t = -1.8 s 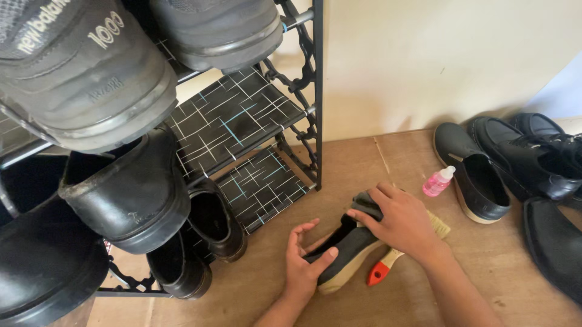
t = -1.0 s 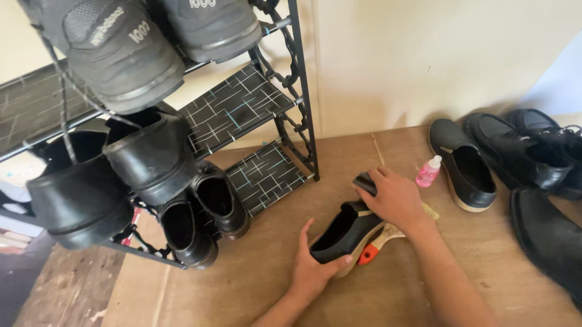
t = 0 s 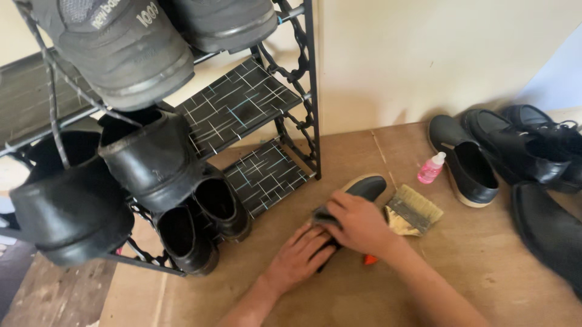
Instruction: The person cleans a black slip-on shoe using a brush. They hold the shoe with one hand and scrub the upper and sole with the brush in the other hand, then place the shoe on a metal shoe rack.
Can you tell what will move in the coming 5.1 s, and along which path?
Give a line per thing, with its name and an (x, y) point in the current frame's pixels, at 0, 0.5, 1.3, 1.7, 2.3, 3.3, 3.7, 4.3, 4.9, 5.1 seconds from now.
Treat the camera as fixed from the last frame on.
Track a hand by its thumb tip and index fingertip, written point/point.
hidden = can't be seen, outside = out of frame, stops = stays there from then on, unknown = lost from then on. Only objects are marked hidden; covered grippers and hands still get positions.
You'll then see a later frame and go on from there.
black slip-on shoe with tan sole: (346, 207) (349, 213) (339, 209) (300, 233) (252, 167) (249, 175) (249, 175) (251, 181) stops
dark folded wiping cloth: (324, 217) (398, 190) (427, 253) stops
left hand: (320, 258)/(332, 246) (328, 251)/(336, 244) (333, 247)/(317, 248) (300, 258)/(289, 273) (293, 183)/(278, 192) (274, 207)/(252, 202) (271, 207)/(251, 205) (320, 223)/(306, 211) (391, 231)/(380, 212) (390, 225)/(383, 213)
right hand: (327, 224)/(328, 210) (391, 202)/(400, 191) (409, 198)/(412, 184) (408, 207)/(410, 194) (409, 208)/(411, 196) (407, 206)/(407, 195) (407, 205)/(407, 195) (408, 205)/(408, 195) (426, 197)/(424, 191) (453, 190)/(453, 182)

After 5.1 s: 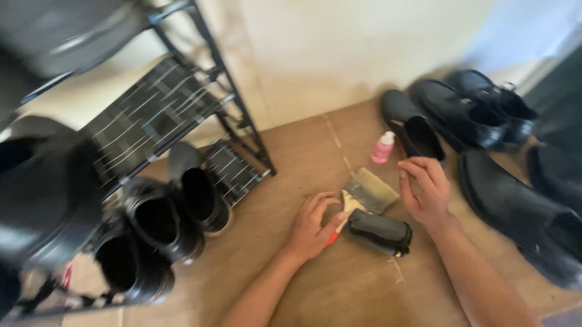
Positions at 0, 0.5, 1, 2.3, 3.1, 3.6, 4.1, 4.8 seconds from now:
black slip-on shoe with tan sole: (412, 127) (412, 131) (423, 129) (316, 194) (317, 195) (318, 194) (310, 190) (310, 206)
wooden paintbrush with red-tipped handle: (355, 204) (355, 204) (355, 204) (355, 204) (366, 225) (376, 202) (344, 197) (327, 141)
left hand: (343, 215)/(338, 202) (349, 219)/(342, 201) (351, 230)/(343, 194) (311, 203)/(297, 174) (299, 210)/(299, 177) (297, 209)/(293, 175) (298, 212)/(288, 176) (294, 223)/(285, 186)
right hand: (403, 170)/(402, 163) (413, 172)/(421, 151) (420, 166)/(429, 150) (331, 254)/(320, 228) (358, 251)/(341, 220) (388, 218)/(374, 208) (334, 210)/(335, 190) (307, 138)/(309, 118)

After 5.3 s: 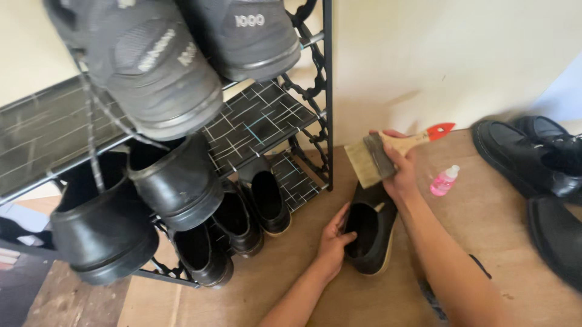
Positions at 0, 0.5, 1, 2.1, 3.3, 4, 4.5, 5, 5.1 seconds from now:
wooden paintbrush with red-tipped handle: (396, 148) (412, 189) (436, 203) (403, 239) (428, 206) (422, 209) (400, 247) (422, 207) (411, 210)
right hand: (388, 147)/(388, 133) (399, 192)/(396, 176) (418, 203)/(427, 184) (388, 249)/(382, 229) (408, 205)/(413, 187) (403, 215)/(402, 197) (383, 258)/(375, 231) (405, 206)/(407, 189) (399, 206)/(395, 192)

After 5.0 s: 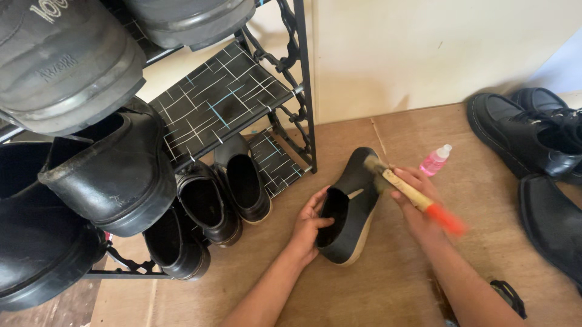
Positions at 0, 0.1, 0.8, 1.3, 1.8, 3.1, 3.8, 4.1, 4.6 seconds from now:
wooden paintbrush with red-tipped handle: (408, 192) (397, 194) (407, 197) (388, 224) (392, 196) (398, 193) (401, 195) (401, 183) (383, 208)
right hand: (391, 190)/(393, 171) (384, 189)/(380, 174) (380, 199)/(383, 178) (366, 240)/(360, 222) (381, 195)/(381, 173) (381, 203)/(378, 191) (382, 206)/(378, 192) (383, 199)/(385, 174) (372, 214)/(372, 190)

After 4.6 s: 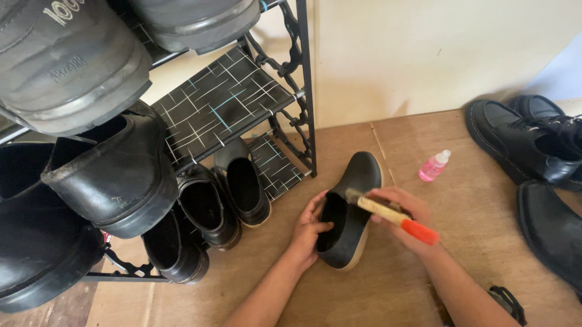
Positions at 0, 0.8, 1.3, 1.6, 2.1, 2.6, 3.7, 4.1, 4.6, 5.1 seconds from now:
wooden paintbrush with red-tipped handle: (384, 212) (389, 202) (398, 202) (410, 199) (394, 199) (410, 200) (388, 201) (396, 197) (383, 204) (402, 188)
right hand: (374, 218)/(374, 194) (379, 202)/(379, 180) (384, 216)/(379, 202) (392, 193)/(396, 175) (385, 216)/(381, 204) (394, 192)/(397, 172) (376, 203)/(377, 182) (380, 212)/(379, 198) (374, 205)/(375, 181) (385, 203)/(385, 189)

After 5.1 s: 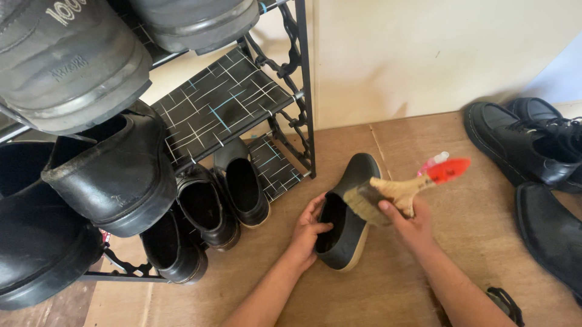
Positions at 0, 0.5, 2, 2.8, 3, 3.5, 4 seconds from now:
wooden paintbrush with red-tipped handle: (400, 191) (384, 198) (404, 191) (396, 187) (400, 186) (386, 191) (406, 179)

